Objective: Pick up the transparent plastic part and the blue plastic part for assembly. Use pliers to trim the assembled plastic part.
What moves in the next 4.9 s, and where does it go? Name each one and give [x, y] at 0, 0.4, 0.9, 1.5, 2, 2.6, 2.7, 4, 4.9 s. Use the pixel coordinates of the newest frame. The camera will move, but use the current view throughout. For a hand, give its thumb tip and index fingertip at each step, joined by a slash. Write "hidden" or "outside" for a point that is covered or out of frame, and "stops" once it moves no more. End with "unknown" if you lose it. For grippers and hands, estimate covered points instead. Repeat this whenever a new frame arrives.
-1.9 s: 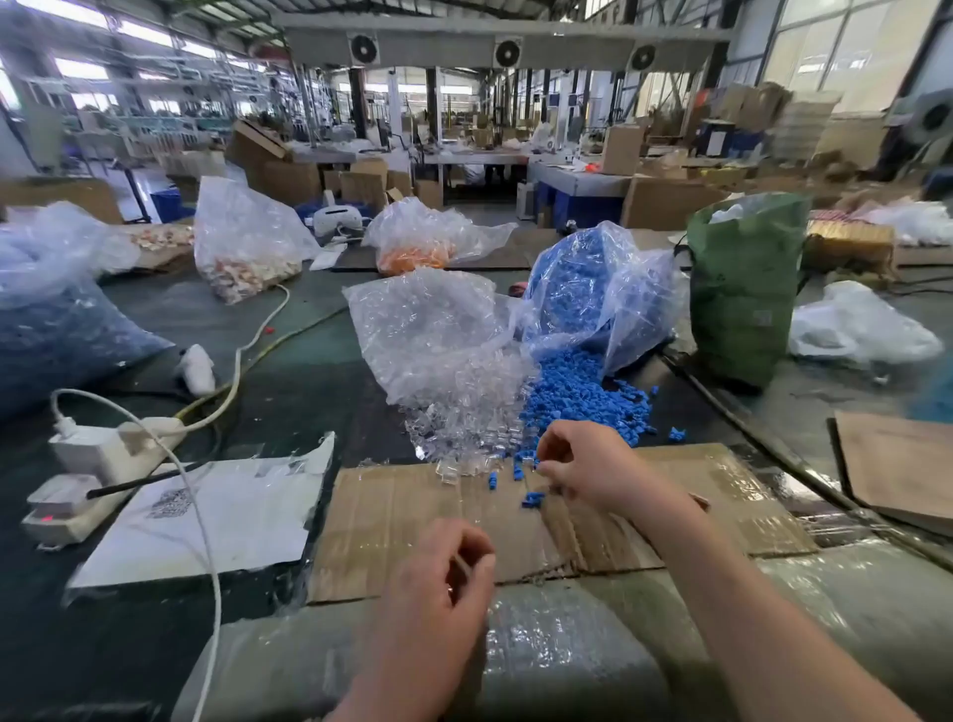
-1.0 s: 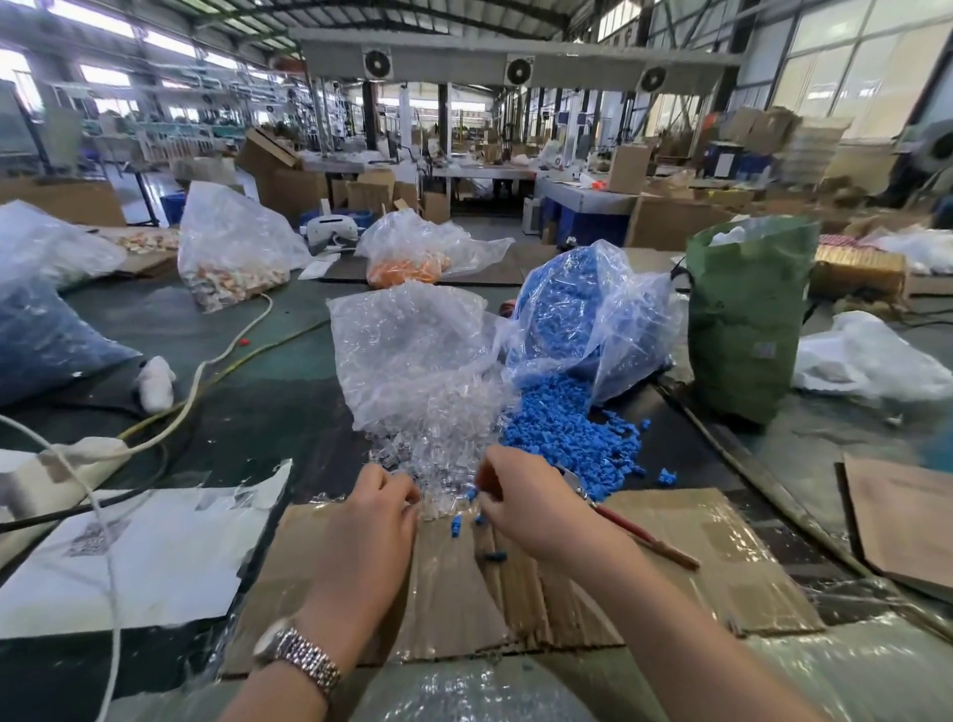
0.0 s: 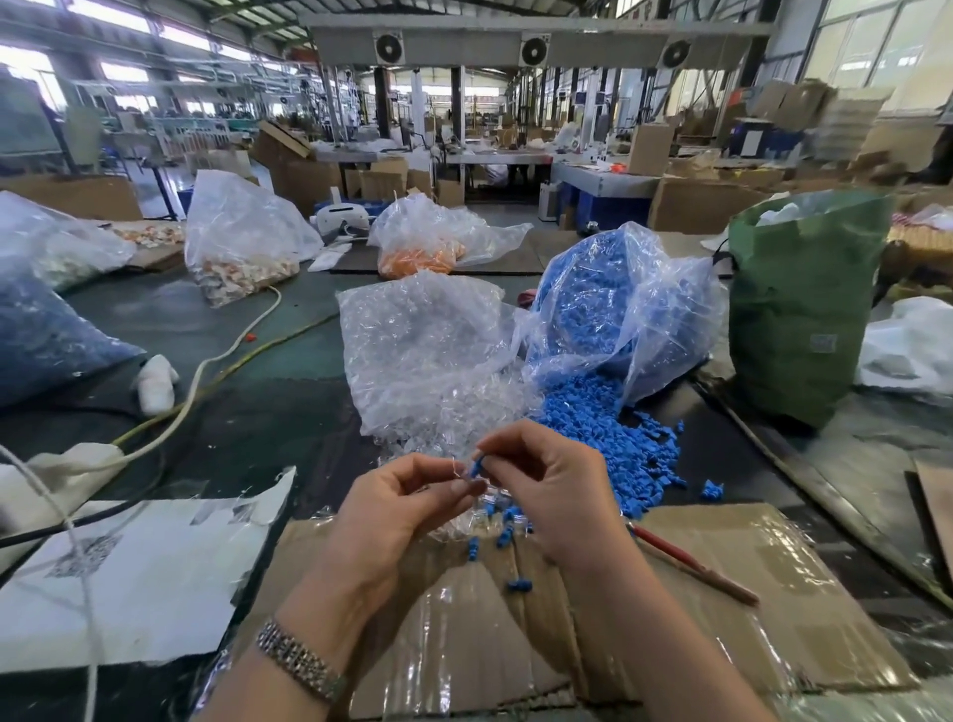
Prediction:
red-handled pliers: [677, 555] [677, 555] [677, 555] [614, 539] [522, 511] [505, 514] [502, 513] [554, 469] [643, 518]
blue and clear plastic part: [472, 467] [466, 474] [472, 480] [466, 478] [446, 457] [456, 468] [456, 468] [223, 509] [223, 509]
left hand: [468, 494]/[465, 475] [469, 498]/[470, 474] [471, 496]/[475, 474] [462, 494]/[464, 472] [450, 474]/[449, 449] [454, 478]/[457, 456] [455, 477]/[456, 455] [400, 489]/[400, 479] [430, 485]/[430, 483]
right hand: [486, 465]/[478, 452] [476, 473]/[477, 461] [481, 473]/[486, 448] [608, 568]/[645, 559] [510, 537]/[512, 558] [487, 526]/[497, 552] [478, 517]/[496, 552] [524, 482]/[566, 455] [504, 481]/[496, 481]

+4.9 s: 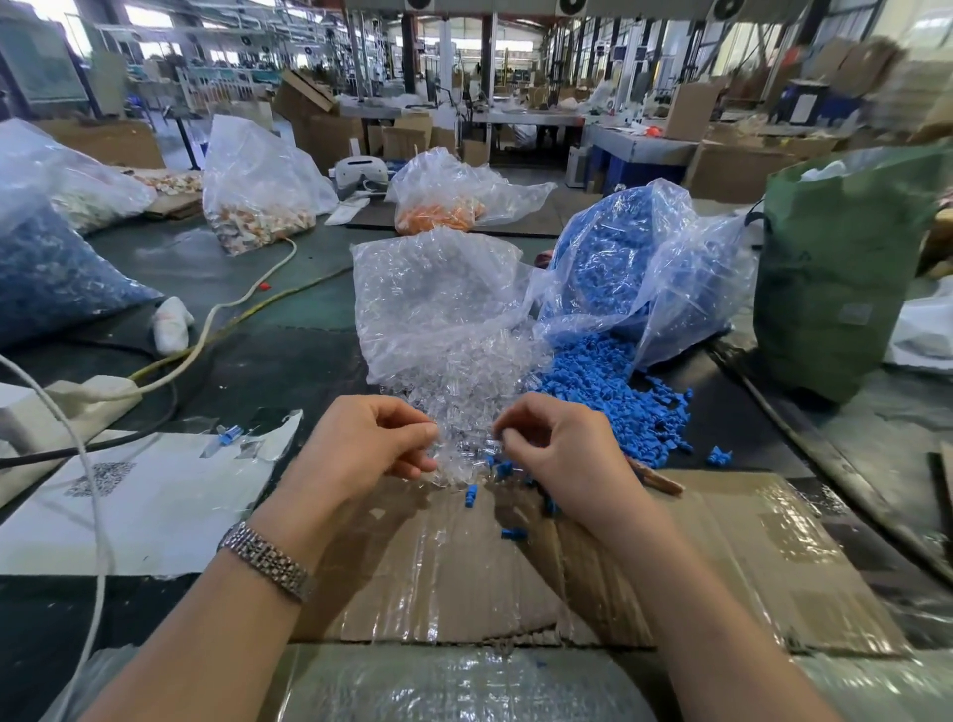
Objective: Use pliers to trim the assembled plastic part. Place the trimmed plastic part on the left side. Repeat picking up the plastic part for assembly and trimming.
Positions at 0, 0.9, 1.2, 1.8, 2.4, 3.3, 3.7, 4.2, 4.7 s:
red-handled pliers: [652, 478] [652, 478] [652, 478] [572, 430] [514, 450] [576, 421] [561, 425] [635, 470] [635, 470]
blue and clear plastic part: hidden [474, 429] [472, 433] [463, 410] [464, 407] [313, 417] [260, 421] stops
left hand: [430, 432]/[431, 430] [461, 449]/[472, 429] [468, 452]/[479, 428] [459, 429]/[463, 412] [466, 419]/[470, 398] [333, 419]/[338, 403] [414, 475]/[409, 469] [430, 446]/[423, 433] [458, 447]/[458, 427]
right hand: [505, 433]/[496, 431] [490, 426]/[484, 428] [483, 432]/[479, 434] [568, 446]/[593, 458] [502, 463]/[514, 499] [558, 435]/[598, 439] [537, 443]/[590, 421] [496, 459]/[487, 446] [501, 439]/[503, 437]

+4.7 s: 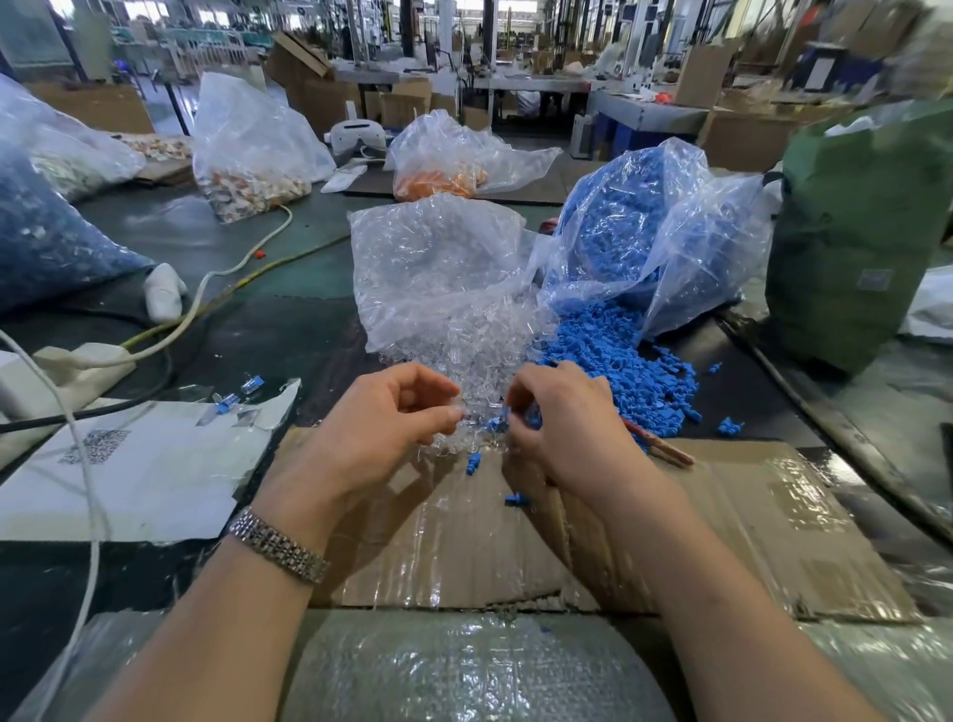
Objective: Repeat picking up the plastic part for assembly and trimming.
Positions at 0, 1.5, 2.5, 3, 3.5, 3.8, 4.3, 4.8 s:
red-handled pliers: [649, 441] [571, 390] [574, 377] [520, 414] [523, 424] [521, 418] [563, 382] [561, 406]
blue and clear plastic part: hidden [477, 384] [473, 365] [473, 365] [482, 379] [480, 379] [471, 366] [491, 387]
left hand: [459, 414]/[459, 394] [472, 399]/[481, 383] [462, 382]/[467, 362] [464, 385]/[468, 363] [475, 392]/[477, 374] [474, 393]/[479, 373] [464, 387]/[468, 361] [477, 403]/[485, 377]
right hand: [504, 406]/[506, 404] [535, 398]/[574, 379] [540, 387]/[527, 411] [497, 431]/[498, 455] [499, 437]/[509, 468] [491, 424]/[508, 471] [529, 389]/[543, 431] [533, 426]/[582, 404]

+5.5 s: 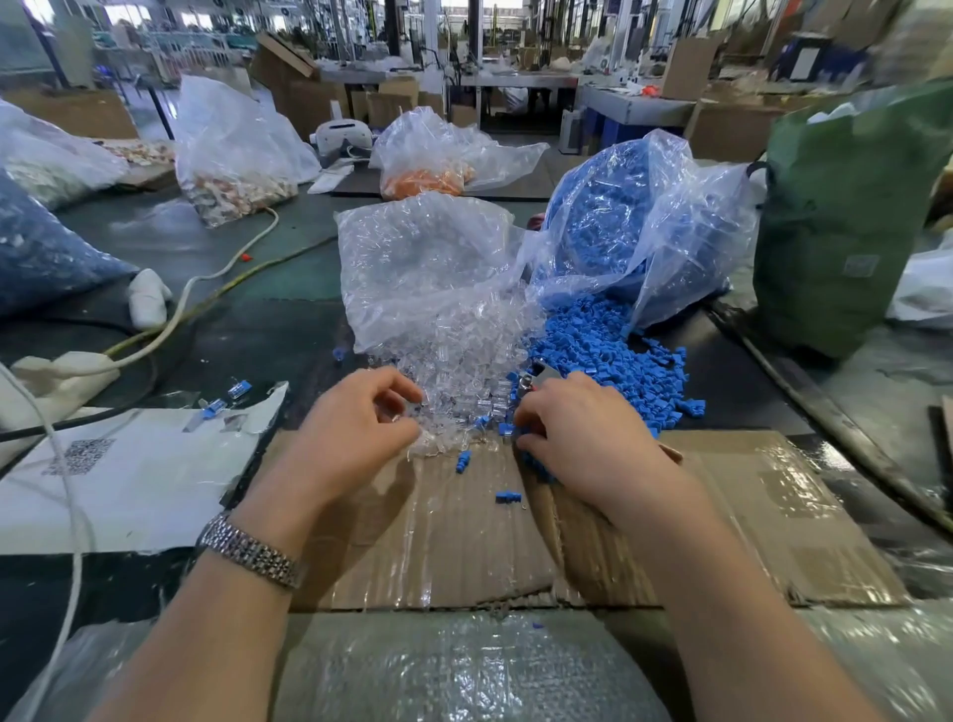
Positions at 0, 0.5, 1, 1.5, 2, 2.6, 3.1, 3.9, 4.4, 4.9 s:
red-handled pliers: [542, 381] [542, 381] [542, 381] [542, 381] [542, 381] [564, 414] [545, 389] [511, 413] [567, 386] [548, 395]
blue and clear plastic part: hidden hidden hidden [490, 370] [472, 382] [472, 382] [455, 364] [457, 372] [403, 379] [357, 385]
left hand: [410, 427]/[423, 408] [434, 429]/[438, 410] [441, 406]/[446, 402] [443, 391]/[461, 377] [458, 394]/[467, 382] [462, 399]/[472, 380] [448, 382]/[453, 362] [455, 383]/[457, 361] [353, 397]/[357, 383] [444, 447]/[433, 434]
right hand: [513, 427]/[514, 416] [521, 431]/[520, 419] [535, 415]/[528, 422] [501, 367]/[504, 365] [484, 380]/[490, 366] [551, 438]/[598, 423] [527, 420]/[541, 444] [482, 420]/[505, 457] [545, 396]/[583, 404] [517, 419]/[547, 392]

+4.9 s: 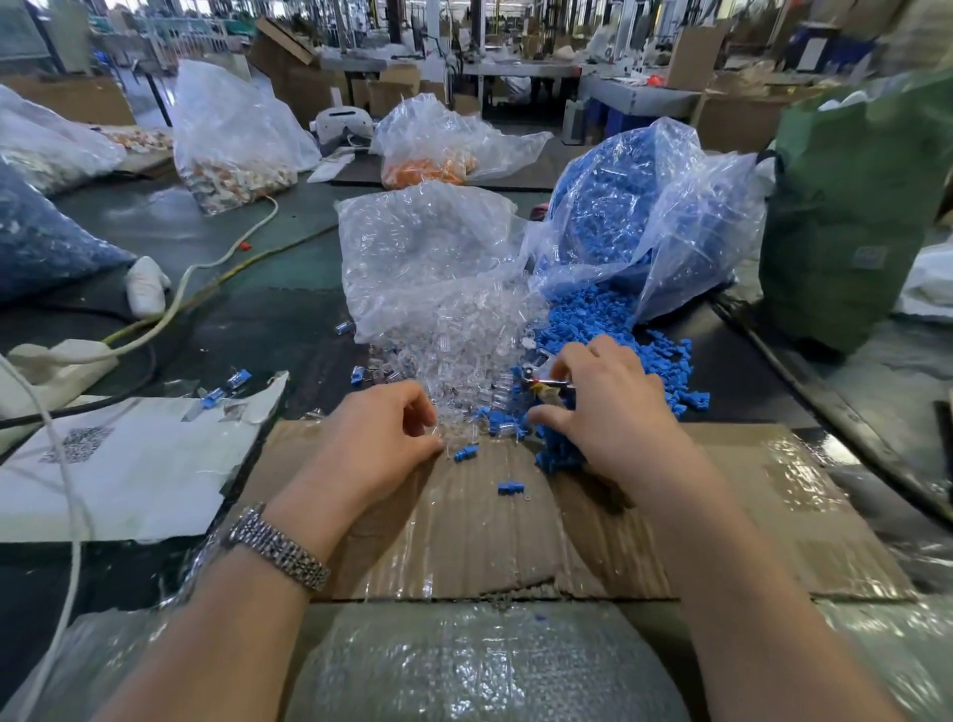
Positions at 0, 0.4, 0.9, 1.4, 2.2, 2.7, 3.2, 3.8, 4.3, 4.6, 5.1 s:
red-handled pliers: [551, 387] [608, 484] [608, 484] [608, 484] [545, 383] [510, 400] [507, 399] [568, 386] [655, 430] stops
blue and clear plastic part: [511, 487] [504, 482] [479, 370] [469, 379] [441, 348] [450, 353] [452, 356] [340, 356] stops
blue and clear plastic part: [465, 453] [465, 453] [465, 453] [465, 453] [465, 453] [465, 453] [465, 453] [465, 453] [465, 453] [459, 468] [468, 419]
left hand: [445, 439]/[434, 425] [432, 421]/[441, 403] [462, 401]/[474, 376] [465, 395]/[472, 375] [435, 370]/[439, 348] [449, 369]/[449, 350] [450, 370]/[453, 348] [435, 434]/[442, 419] [442, 441]/[448, 435] [441, 433]/[446, 425] [455, 429]/[462, 416]
right hand: [520, 410]/[550, 384] [495, 479]/[503, 467] [496, 368]/[494, 364] [494, 369]/[501, 358] [521, 404]/[542, 430] [491, 426]/[497, 449] [485, 412]/[501, 447] [547, 402]/[593, 383] [476, 431]/[490, 420] [463, 459]/[458, 454] [476, 415]/[479, 420]

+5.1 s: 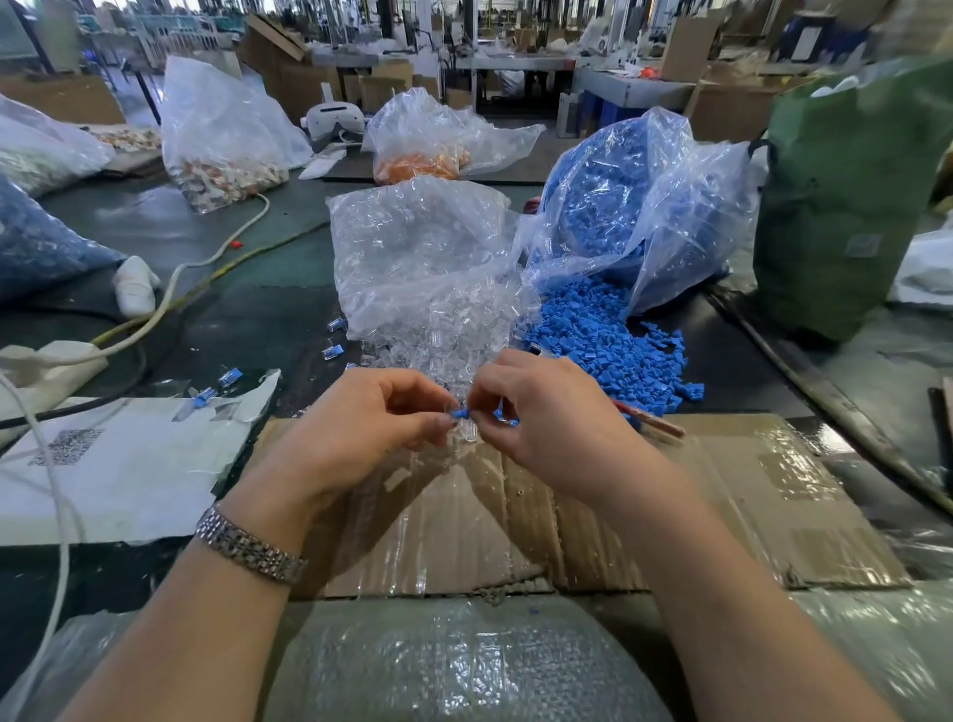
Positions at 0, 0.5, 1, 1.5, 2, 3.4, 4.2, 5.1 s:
red-handled pliers: [643, 418] [643, 418] [561, 392] [578, 344] [508, 393] [565, 377] [607, 390] [607, 390]
blue and clear plastic part: [459, 412] [459, 398] [449, 370] [432, 344] [444, 343] hidden hidden hidden
clear plastic part: hidden hidden hidden hidden hidden hidden [416, 380] [461, 386]
left hand: [448, 423]/[455, 410] [455, 417]/[462, 396] [447, 387]/[452, 366] [428, 361]/[430, 342] [441, 361]/[441, 341] [404, 408]/[394, 405] [413, 386]/[416, 375] [453, 402]/[465, 381]
right hand: [469, 409]/[471, 414] [468, 398]/[465, 393] [545, 402]/[592, 407] [563, 360]/[587, 390] [489, 420]/[488, 436] [539, 394]/[591, 373] [513, 418]/[522, 408] [523, 416]/[532, 412]

